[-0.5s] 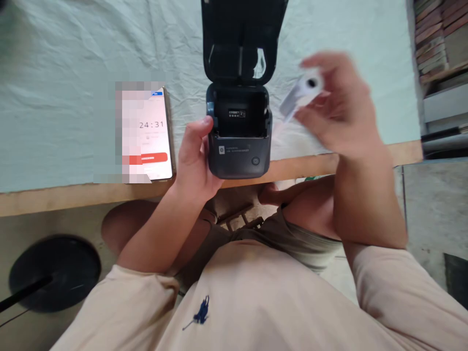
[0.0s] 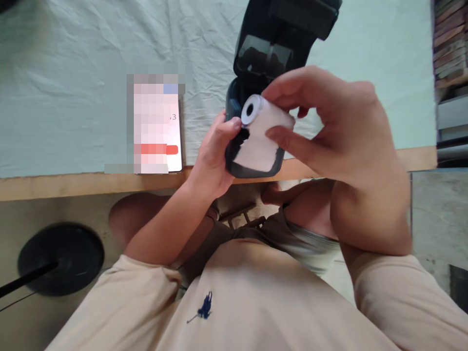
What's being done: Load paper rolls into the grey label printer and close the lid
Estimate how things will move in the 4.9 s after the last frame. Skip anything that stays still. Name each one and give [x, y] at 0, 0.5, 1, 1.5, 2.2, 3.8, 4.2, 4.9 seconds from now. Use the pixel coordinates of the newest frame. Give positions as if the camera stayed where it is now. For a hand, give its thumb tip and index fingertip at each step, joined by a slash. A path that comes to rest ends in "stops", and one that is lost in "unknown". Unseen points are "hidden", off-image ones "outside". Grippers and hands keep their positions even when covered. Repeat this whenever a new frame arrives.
grey label printer: [252, 135] [250, 132] [252, 129] [253, 124] [255, 124] [254, 127] [255, 126] [255, 131]
white paper roll with narrow core: [265, 119] [258, 119] [256, 122] [260, 153] [256, 154] [298, 114] [304, 115] [304, 115]
thin white paper roll with wide black core: hidden hidden [338, 92] [338, 92] [338, 92] [338, 92] [337, 93] [273, 106]
left hand: [240, 112]/[248, 114] [235, 112]/[247, 114] [256, 135]/[245, 116] [246, 126]/[245, 105] [224, 111]/[233, 119] [229, 112]/[248, 112] [231, 111]/[247, 110] [236, 114]/[246, 112]
right hand: [274, 139]/[263, 115] [265, 130]/[264, 126] [277, 135]/[284, 83] [260, 127]/[255, 77] [267, 150]/[256, 90] [280, 131]/[290, 106] [329, 106]/[333, 80] [269, 129]/[266, 107]

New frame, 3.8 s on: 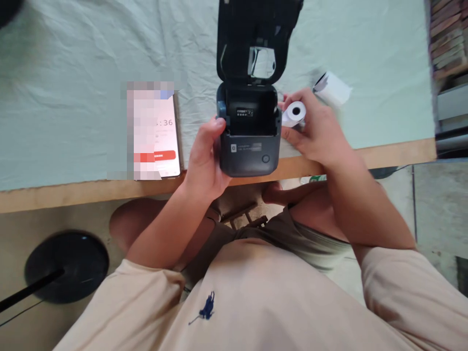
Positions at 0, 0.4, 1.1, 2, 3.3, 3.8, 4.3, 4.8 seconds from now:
grey label printer: [249, 130] [250, 129] [250, 134] [251, 133] [252, 128] [253, 140] [253, 134] [255, 131]
thin white paper roll with wide black core: [332, 89] [331, 91] [265, 109] [252, 131] [253, 141] [268, 138] [387, 44] [326, 90]
left hand: [223, 116]/[242, 116] [225, 115]/[241, 114] [230, 118]/[240, 115] [253, 141]/[240, 119] [215, 112]/[236, 121] [245, 130]/[248, 119] [227, 120]/[243, 120] [227, 118]/[244, 118]
right hand: [276, 132]/[285, 107] [324, 104]/[326, 79] [264, 131]/[260, 110] [289, 85]/[276, 46] [273, 136]/[272, 95] [258, 139]/[252, 119] [401, 27]/[381, 39] [329, 95]/[328, 73]

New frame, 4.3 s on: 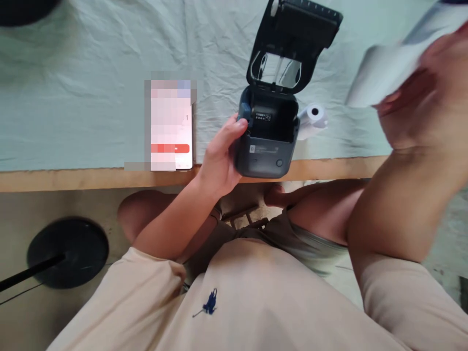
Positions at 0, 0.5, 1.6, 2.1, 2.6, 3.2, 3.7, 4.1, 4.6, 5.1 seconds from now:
white paper roll with narrow core: [312, 119] [312, 119] [282, 114] [274, 128] [272, 149] [267, 152] [273, 129] [280, 132] [329, 97] [315, 106]
thin white paper roll with wide black core: [406, 54] [339, 96] hidden [335, 93] [335, 93] hidden hidden hidden hidden hidden
left hand: [244, 117]/[259, 118] [244, 115]/[261, 116] [251, 118]/[261, 115] [274, 143]/[261, 120] [242, 116]/[260, 113] [242, 115]/[250, 120] [223, 109]/[256, 111] [231, 110]/[262, 118] [231, 111]/[265, 106] [222, 106]/[255, 99]
right hand: [421, 39]/[400, 49] [342, 101]/[343, 79] [285, 122]/[275, 114] [319, 99]/[360, 7] [273, 130]/[273, 87] [283, 147]/[285, 101] [326, 100]/[327, 115] [292, 126]/[286, 117] [325, 118]/[325, 66] [300, 123]/[307, 101]

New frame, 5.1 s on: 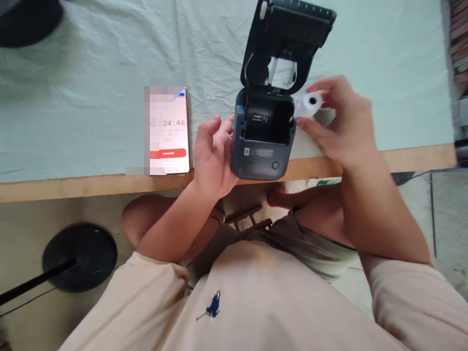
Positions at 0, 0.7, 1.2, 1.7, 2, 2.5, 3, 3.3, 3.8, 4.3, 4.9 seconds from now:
thin white paper roll with wide black core: hidden [336, 85] [340, 74] [354, 63] [375, 46] [342, 66] [378, 48] [347, 70] [354, 51] [324, 88] [278, 109]
left hand: [214, 110]/[247, 101] [214, 104]/[255, 103] [211, 112]/[250, 102] [214, 111]/[247, 111] [216, 109]/[251, 109] [220, 110]/[249, 114] [215, 108]/[248, 113] [218, 108]/[250, 111] stops
right hand: [294, 122]/[300, 100] [330, 102]/[332, 79] [336, 90]/[345, 65] unknown

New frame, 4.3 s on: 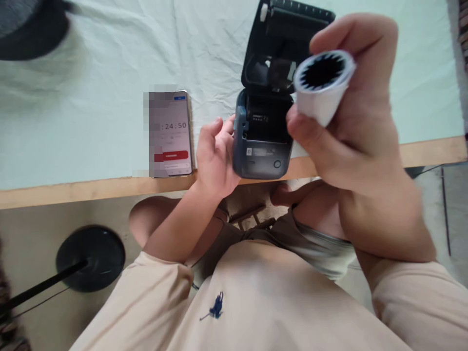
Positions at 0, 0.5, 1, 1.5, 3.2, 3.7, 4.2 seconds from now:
thin white paper roll with wide black core: [322, 86] [277, 108] [258, 130] [266, 140] [268, 128] [271, 134] [423, 40]
left hand: [215, 105]/[254, 109] [214, 106]/[253, 110] [248, 113]/[255, 116] [266, 151]/[250, 119] [220, 116]/[249, 118] [225, 112]/[262, 115] [220, 111]/[252, 115]
right hand: [292, 124]/[300, 56] [273, 123]/[271, 103] [261, 149]/[267, 152] [304, 88]/[303, 42] [304, 93]/[323, 95] [268, 141]/[268, 117] [438, 30]/[400, 23]

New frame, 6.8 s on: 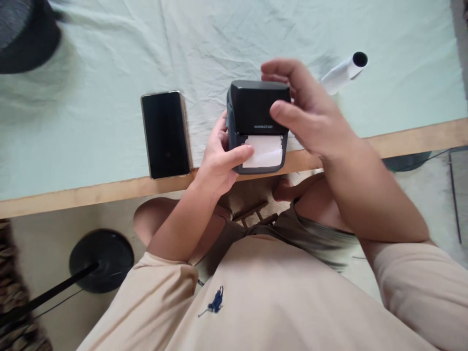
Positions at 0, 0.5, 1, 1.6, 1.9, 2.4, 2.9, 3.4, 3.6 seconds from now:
grey label printer: [258, 125] [260, 119] [254, 114] [258, 124] [257, 123] [252, 123] [249, 135] [246, 125] [249, 124]
white paper roll with narrow core: [263, 151] [265, 146] [253, 140] [257, 154] [260, 158] [254, 114] [267, 121] [308, 85] [293, 99]
left hand: [256, 144]/[244, 113] [212, 97]/[246, 107] [206, 103]/[237, 105] [230, 111]/[242, 117] [226, 112]/[235, 125] [227, 114]/[239, 118] [241, 122]/[244, 113] [225, 117]/[234, 118] [227, 118]/[239, 115]
right hand: [272, 105]/[264, 71] [272, 119]/[265, 77] [263, 113]/[253, 77] [273, 125]/[260, 79] [275, 138]/[265, 73] [280, 85]/[282, 88] [281, 127]/[263, 88] [293, 108]/[292, 82] [286, 119]/[287, 94]

